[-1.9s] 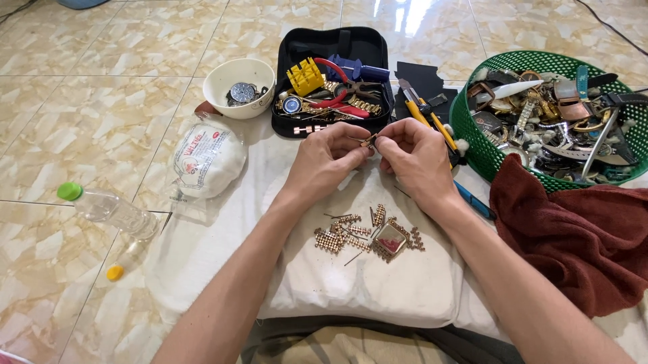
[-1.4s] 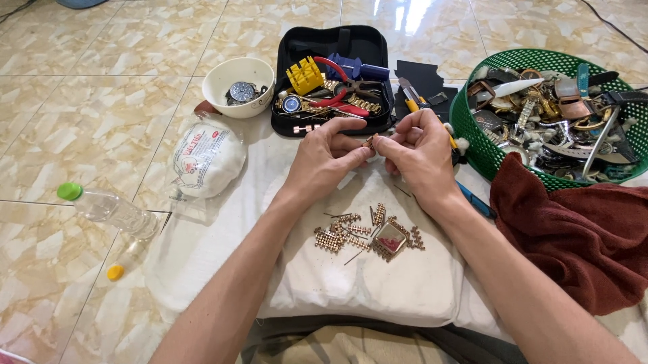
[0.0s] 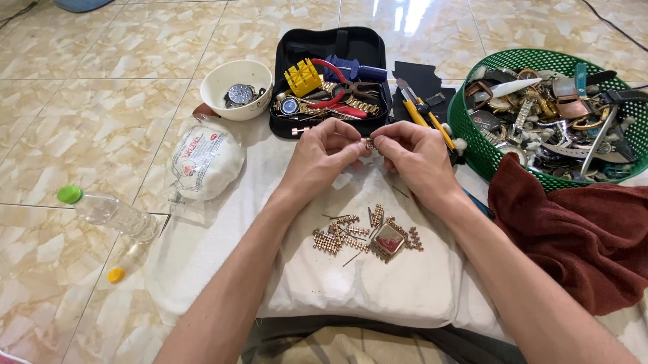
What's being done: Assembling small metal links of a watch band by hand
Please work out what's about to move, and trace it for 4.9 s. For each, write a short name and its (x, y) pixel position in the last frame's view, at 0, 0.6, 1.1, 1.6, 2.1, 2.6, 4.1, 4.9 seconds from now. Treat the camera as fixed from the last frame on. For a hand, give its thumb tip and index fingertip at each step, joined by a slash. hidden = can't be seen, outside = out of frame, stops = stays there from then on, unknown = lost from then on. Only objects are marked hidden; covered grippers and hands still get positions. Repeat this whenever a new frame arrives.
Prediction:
left hand: (361, 149)/(360, 139) (369, 149)/(367, 128) (366, 159)/(367, 131) (368, 157)/(368, 130) (371, 160)/(370, 133) (369, 164)/(370, 136) stops

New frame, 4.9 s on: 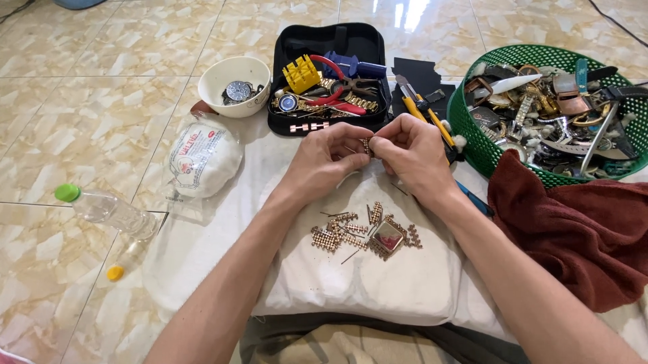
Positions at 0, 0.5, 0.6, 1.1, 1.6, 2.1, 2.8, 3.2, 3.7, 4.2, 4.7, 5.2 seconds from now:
left hand: (370, 163)/(372, 135) (370, 164)/(373, 136) (370, 161)/(372, 135) (370, 159)/(372, 133) (369, 159)/(372, 132) (371, 162)/(375, 134) (371, 160)/(373, 132) (369, 154)/(368, 126) (367, 150)/(365, 121) (368, 155)/(366, 126) (371, 155)/(364, 133) (371, 152)/(365, 134)

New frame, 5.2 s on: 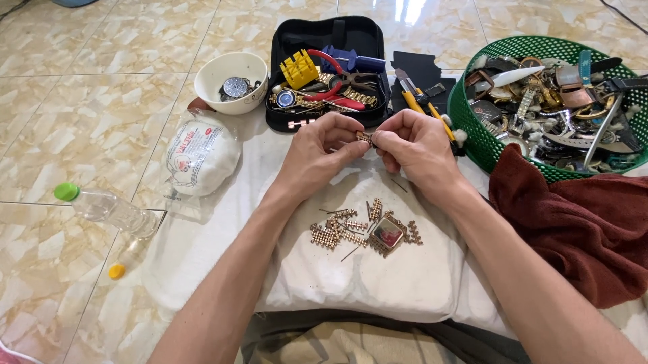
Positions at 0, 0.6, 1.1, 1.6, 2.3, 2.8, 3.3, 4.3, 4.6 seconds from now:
right hand: (380, 140)/(375, 133) (382, 138)/(377, 131) (382, 138)/(377, 133) (381, 141)/(377, 134) (382, 139)/(377, 134) (381, 141)/(376, 135) (382, 133)/(389, 125) (377, 141)/(383, 136) (379, 140)/(386, 136)

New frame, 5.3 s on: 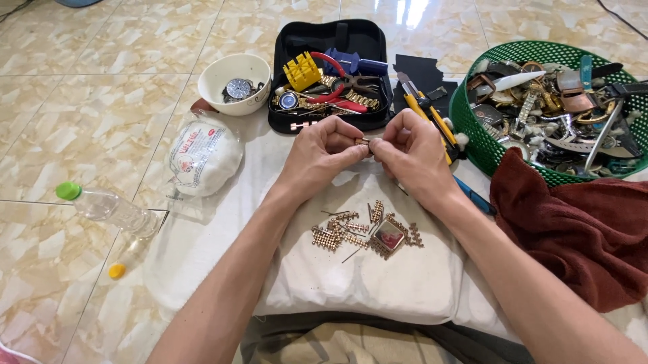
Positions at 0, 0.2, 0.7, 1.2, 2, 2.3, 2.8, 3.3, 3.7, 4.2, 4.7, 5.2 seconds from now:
left hand: (362, 154)/(363, 138) (366, 152)/(364, 136) (364, 150)/(363, 135) (362, 149)/(362, 132) (364, 150)/(363, 134) (366, 153)/(369, 134) (359, 144)/(360, 134) (356, 137)/(362, 127) (363, 137)/(369, 129) (366, 150)/(365, 131) stops
right hand: (378, 145)/(386, 142) (386, 134)/(393, 130) (380, 137)/(388, 130) (386, 131)/(394, 127) (384, 136)/(387, 129) (383, 136)/(380, 129) (375, 149)/(369, 140) (383, 137)/(377, 130) (380, 139)/(374, 132) stops

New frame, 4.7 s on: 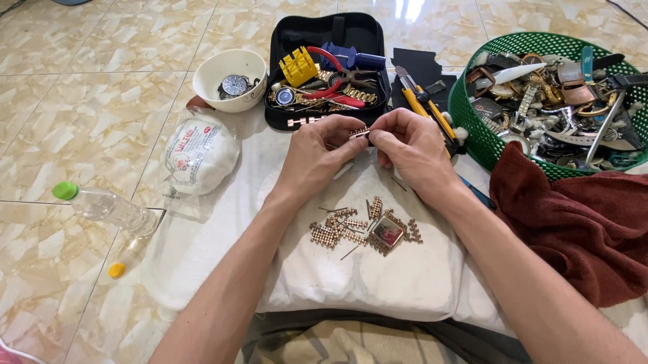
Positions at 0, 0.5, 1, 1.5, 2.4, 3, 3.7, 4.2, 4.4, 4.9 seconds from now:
left hand: (367, 144)/(365, 127) (365, 148)/(364, 124) (366, 148)/(366, 128) (368, 150)/(366, 129) (363, 146)/(358, 128) (363, 153)/(359, 137) (358, 151)/(359, 135) (359, 153)/(359, 136) stops

